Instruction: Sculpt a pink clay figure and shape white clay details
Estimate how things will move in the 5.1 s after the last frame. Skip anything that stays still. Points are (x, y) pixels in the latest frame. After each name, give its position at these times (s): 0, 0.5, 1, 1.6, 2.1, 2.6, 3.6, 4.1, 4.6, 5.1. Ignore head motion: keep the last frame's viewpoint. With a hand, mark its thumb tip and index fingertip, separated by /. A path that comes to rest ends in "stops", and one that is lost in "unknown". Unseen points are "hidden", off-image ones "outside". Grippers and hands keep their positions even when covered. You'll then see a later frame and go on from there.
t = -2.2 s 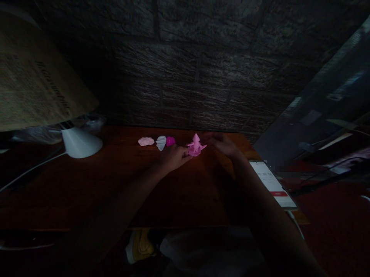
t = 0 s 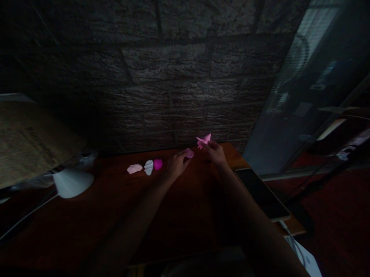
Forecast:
pink clay figure: (204, 142) (207, 139) (202, 144) (196, 151) (197, 152) (198, 153) (198, 154) (197, 147) (189, 147) (185, 150)
flat pink clay base: (189, 154) (189, 146) (198, 159) (197, 162) (197, 162) (197, 162) (197, 162) (197, 162) hidden hidden
left hand: (190, 160)/(191, 155) (188, 147)/(190, 149) (197, 165)/(200, 166) (198, 175)/(199, 169) (201, 177)/(199, 168) (201, 177)/(200, 169) (200, 177)/(199, 169) (188, 162)/(189, 162) (181, 156)/(182, 155) (181, 156)/(182, 154)
right hand: (199, 143)/(201, 144) (204, 140)/(204, 142) (199, 147)/(200, 147) (197, 156)/(197, 155) (196, 157)/(196, 155) (196, 158)/(196, 155) (200, 160)/(198, 155) (197, 148)/(197, 151) (191, 148)/(188, 151) (188, 149)/(186, 152)

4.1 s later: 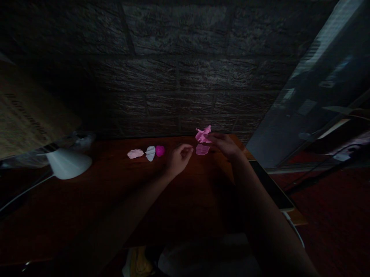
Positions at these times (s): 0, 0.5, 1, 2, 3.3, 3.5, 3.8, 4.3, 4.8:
pink clay figure: (203, 135) (193, 135) (190, 137) stops
left hand: (193, 150)/(194, 150) (187, 142)/(188, 141) stops
right hand: (203, 136)/(202, 139) (197, 136)/(193, 138) (194, 136)/(191, 139) stops

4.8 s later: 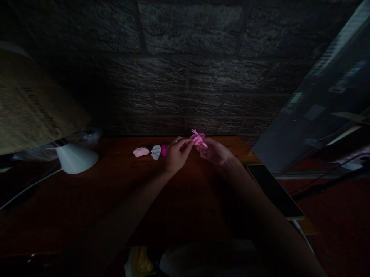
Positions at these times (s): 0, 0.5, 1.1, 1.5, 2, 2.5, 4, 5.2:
pink clay figure: (199, 139) (199, 139) (208, 136) (209, 143) stops
white clay lump: (156, 152) (156, 152) (156, 152) (156, 152) (156, 152) (156, 152) (175, 159) (156, 144)
magenta clay lump: (164, 150) (164, 150) (164, 150) (164, 150) (164, 150) (164, 150) (182, 156) (188, 161)
left hand: (193, 143)/(194, 142) (193, 144)/(194, 143) (192, 144)/(193, 141) (195, 149)/(197, 148) (195, 149)/(196, 150) (192, 146)/(193, 146) (188, 162)/(188, 146) (163, 128)/(160, 144)
right hand: (200, 138)/(197, 139) (201, 138)/(199, 139) (209, 138)/(209, 138) (208, 146)/(211, 147) (208, 149)/(208, 147) (213, 148)/(212, 140) (177, 145)/(175, 152) (178, 147)/(178, 155)

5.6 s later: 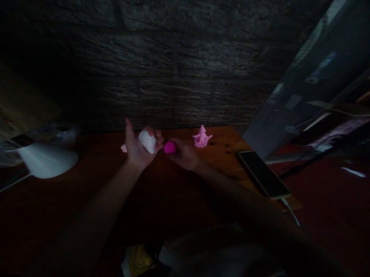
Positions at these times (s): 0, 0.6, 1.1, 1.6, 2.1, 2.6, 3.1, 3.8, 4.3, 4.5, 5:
white clay lump: (147, 142) (156, 148) (170, 148) (187, 148) (184, 152) (186, 154) (184, 150) (185, 151) (170, 150) (158, 143) (161, 151)
magenta clay lump: (169, 147) (169, 142) (168, 143) (167, 145) (163, 141) (153, 143) (144, 145) stops
left hand: (124, 120)/(147, 134) (147, 126)/(162, 141) (176, 140)/(175, 146) (174, 144)/(174, 134) (165, 143)/(170, 135) (159, 144)/(159, 136) (170, 142)/(170, 126) (196, 163)/(184, 129) (185, 149)/(180, 146) (173, 135)/(167, 138) (162, 124)/(165, 139)
right hand: (167, 156)/(165, 141) (167, 141)/(167, 147) (173, 133)/(164, 149) (180, 122)/(188, 143) (173, 130)/(174, 137) (182, 125)/(185, 146) (173, 140)/(175, 135) (184, 125)/(184, 147) (183, 124)/(163, 144) (188, 125)/(168, 139) (187, 127)/(170, 143)

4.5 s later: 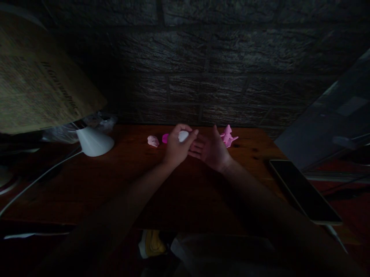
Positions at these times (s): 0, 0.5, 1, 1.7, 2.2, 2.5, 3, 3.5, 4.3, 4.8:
white clay lump: (183, 136) (185, 145) (177, 143) (191, 147) (184, 152) (185, 141) (202, 153) (205, 153) (188, 148) (195, 149)
left hand: (198, 131)/(191, 133) (188, 119)/(189, 134) (180, 114)/(178, 135) (195, 131)/(196, 136) (193, 121)/(181, 139) (191, 121)/(189, 144) (213, 150)/(213, 129) (218, 158)/(217, 134) (196, 131)/(193, 141) (191, 126)/(192, 145)
right hand: (215, 122)/(192, 134) (212, 124)/(193, 139) (202, 128)/(187, 148) (202, 129)/(194, 148) (201, 129)/(189, 147) (197, 131)/(179, 145) (210, 124)/(190, 134) (213, 125)/(201, 138) (299, 143)/(284, 136) (191, 128)/(178, 137)

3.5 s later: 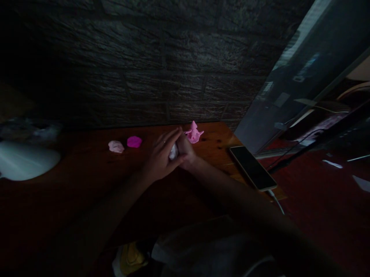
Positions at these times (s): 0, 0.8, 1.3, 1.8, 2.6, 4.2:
white clay lump: (173, 152) (156, 149) (163, 148) (171, 148) (169, 150) (172, 148)
left hand: (184, 154)/(181, 132) (162, 130)/(160, 141) (152, 126)/(158, 145) (167, 140)/(162, 123) (139, 127)/(155, 129) (161, 136)/(169, 134)
right hand: (178, 123)/(167, 137) (242, 131)/(235, 127) (156, 128)/(142, 139) (163, 122)/(153, 142) (153, 131)/(160, 146) (171, 123)/(163, 142)

